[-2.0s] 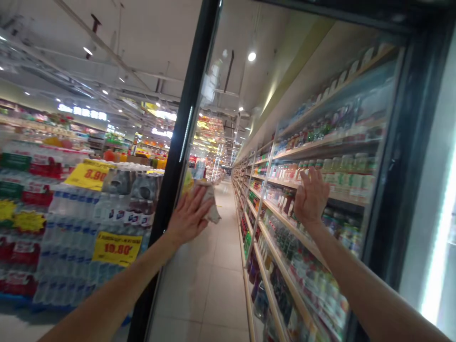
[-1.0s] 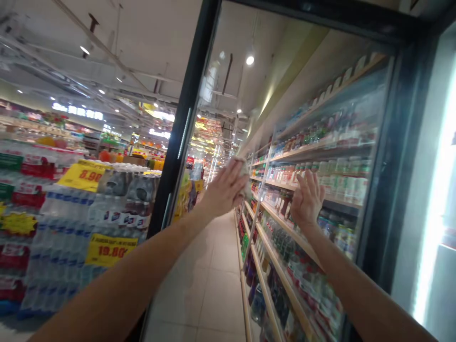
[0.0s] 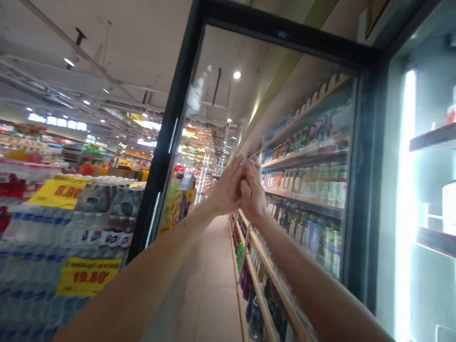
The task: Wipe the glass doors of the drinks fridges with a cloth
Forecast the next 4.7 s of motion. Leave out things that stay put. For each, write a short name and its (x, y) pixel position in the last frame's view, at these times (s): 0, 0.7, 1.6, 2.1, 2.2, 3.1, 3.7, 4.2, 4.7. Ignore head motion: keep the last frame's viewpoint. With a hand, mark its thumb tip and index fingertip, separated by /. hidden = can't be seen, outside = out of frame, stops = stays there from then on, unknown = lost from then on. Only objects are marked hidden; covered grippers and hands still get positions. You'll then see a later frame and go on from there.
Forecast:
white cleaning cloth: (244, 176) (261, 185) (306, 197) (283, 220) (253, 238) (296, 235) (309, 243) (264, 253) (309, 259)
left hand: (247, 196)/(245, 168) (228, 191)/(227, 174) (228, 193)/(228, 175) (231, 218)/(232, 197) (229, 225)/(231, 205) (226, 242)/(226, 219) (221, 240)/(221, 221) (216, 242)/(224, 227) (215, 248)/(223, 231)
right hand: (246, 186)/(247, 164) (261, 191)/(260, 175) (289, 203)/(295, 186) (275, 236)/(278, 218) (261, 248)/(256, 229) (282, 248)/(283, 228) (303, 255)/(307, 234) (268, 268)/(266, 245) (289, 269)/(292, 249)

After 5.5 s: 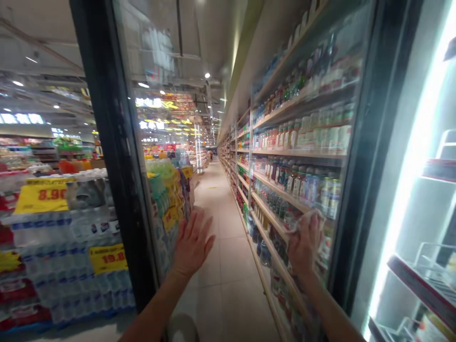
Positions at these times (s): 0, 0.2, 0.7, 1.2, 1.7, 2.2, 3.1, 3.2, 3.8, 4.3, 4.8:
white cleaning cloth: (307, 225) (256, 246) (296, 238) (310, 249) (249, 269) (249, 272) (299, 310) (279, 297) (232, 300) (208, 309) (201, 314)
left hand: (211, 232)/(212, 218) (210, 234)/(212, 221) (203, 258)/(202, 245) (192, 280)/(191, 268) (189, 271)/(193, 266) (196, 307)/(188, 294) (194, 315)/(190, 300) (206, 317)/(202, 304) (237, 306)/(232, 289) (226, 311)/(223, 300) (215, 317)/(211, 309)
right hand: (284, 237)/(289, 221) (266, 254)/(254, 242) (279, 250)/(279, 235) (295, 255)/(302, 239) (262, 267)/(257, 254) (250, 280)/(247, 267) (277, 300)/(282, 287) (268, 301)/(273, 289) (259, 319)/(263, 309) (259, 320)/(263, 317) (258, 320)/(261, 317)

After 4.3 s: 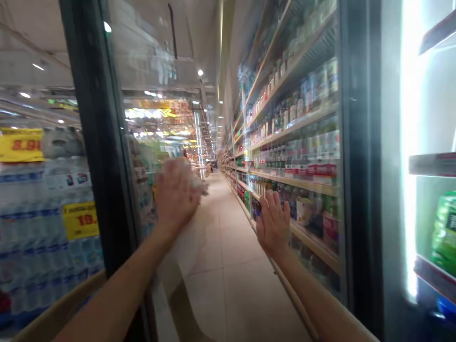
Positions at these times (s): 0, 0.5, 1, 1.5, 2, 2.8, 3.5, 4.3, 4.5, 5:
white cleaning cloth: (183, 178) (174, 183) (231, 218) (160, 173) (206, 175) (305, 165) (274, 171) (319, 193) (257, 208) (290, 204)
left hand: (211, 192)/(205, 170) (196, 198)/(187, 175) (224, 221)/(228, 199) (194, 187)/(184, 166) (189, 196)/(174, 166) (192, 195)/(182, 173) (192, 195)/(183, 174) (192, 195)/(182, 174) (191, 198)/(180, 177) (190, 208)/(180, 188)
right hand: (259, 216)/(262, 196) (257, 216)/(260, 197) (257, 216)/(259, 196) (259, 217)/(261, 196) (192, 197)/(195, 172) (277, 178)/(277, 164) (264, 190)/(261, 173) (289, 208)/(296, 189) (263, 220)/(258, 203) (265, 221)/(266, 203)

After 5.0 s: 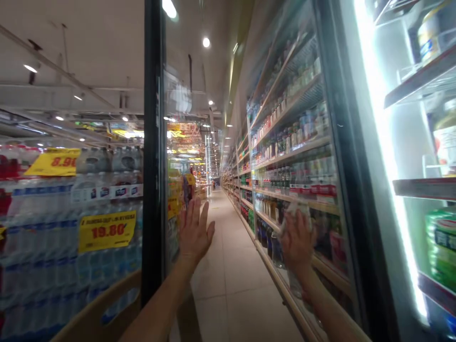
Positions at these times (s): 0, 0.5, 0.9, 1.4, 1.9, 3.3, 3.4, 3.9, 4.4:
white cleaning cloth: (296, 219) (311, 225) (300, 233) (261, 227) (295, 194) (254, 207) (284, 191) (251, 201) (218, 192)
right hand: (275, 236)/(276, 218) (296, 241)/(300, 224) (292, 251)/(294, 233) (262, 241)/(258, 223) (277, 211)/(279, 195) (265, 218)/(257, 203) (276, 210)/(272, 194) (247, 223)/(242, 207) (276, 222)/(278, 204)

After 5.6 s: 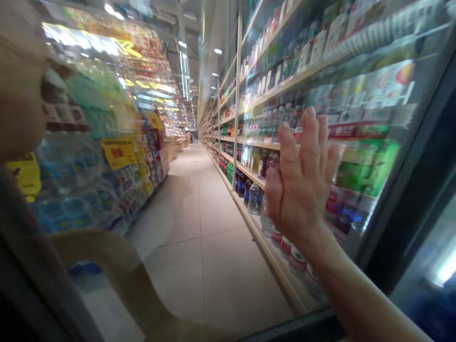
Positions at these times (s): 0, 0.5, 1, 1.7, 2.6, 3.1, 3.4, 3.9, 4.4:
white cleaning cloth: hidden hidden hidden hidden (184, 200) (35, 182) (199, 270) (81, 146) (189, 196)
right hand: (271, 170)/(278, 122) (260, 167)/(261, 132) (256, 169)/(265, 129) (270, 180)/(293, 128) (270, 180)/(295, 129) (269, 180)/(290, 131) (272, 179)/(295, 129) (275, 179)/(294, 129) (278, 181)/(301, 130)

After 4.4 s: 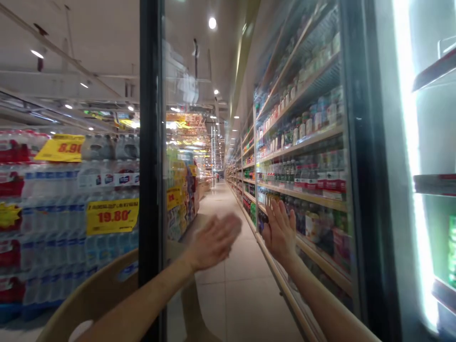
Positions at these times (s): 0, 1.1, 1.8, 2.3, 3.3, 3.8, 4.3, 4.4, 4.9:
white cleaning cloth: (229, 229) (236, 217) (236, 218) (232, 202) (279, 211) (282, 223) (304, 226) (252, 240) (304, 237)
left hand: (222, 235)/(232, 221) (235, 224)/(240, 205) (242, 231)/(248, 212) (199, 218)/(190, 198) (217, 224)/(212, 205) (217, 224)/(211, 205) unknown
right hand: (266, 224)/(266, 206) (267, 225)/(268, 208) (269, 225)/(269, 207) (220, 219)/(221, 200) (269, 228)/(270, 210) (273, 242)/(272, 224) (290, 247)/(292, 229) (253, 262)/(247, 244) (291, 258)/(291, 241)

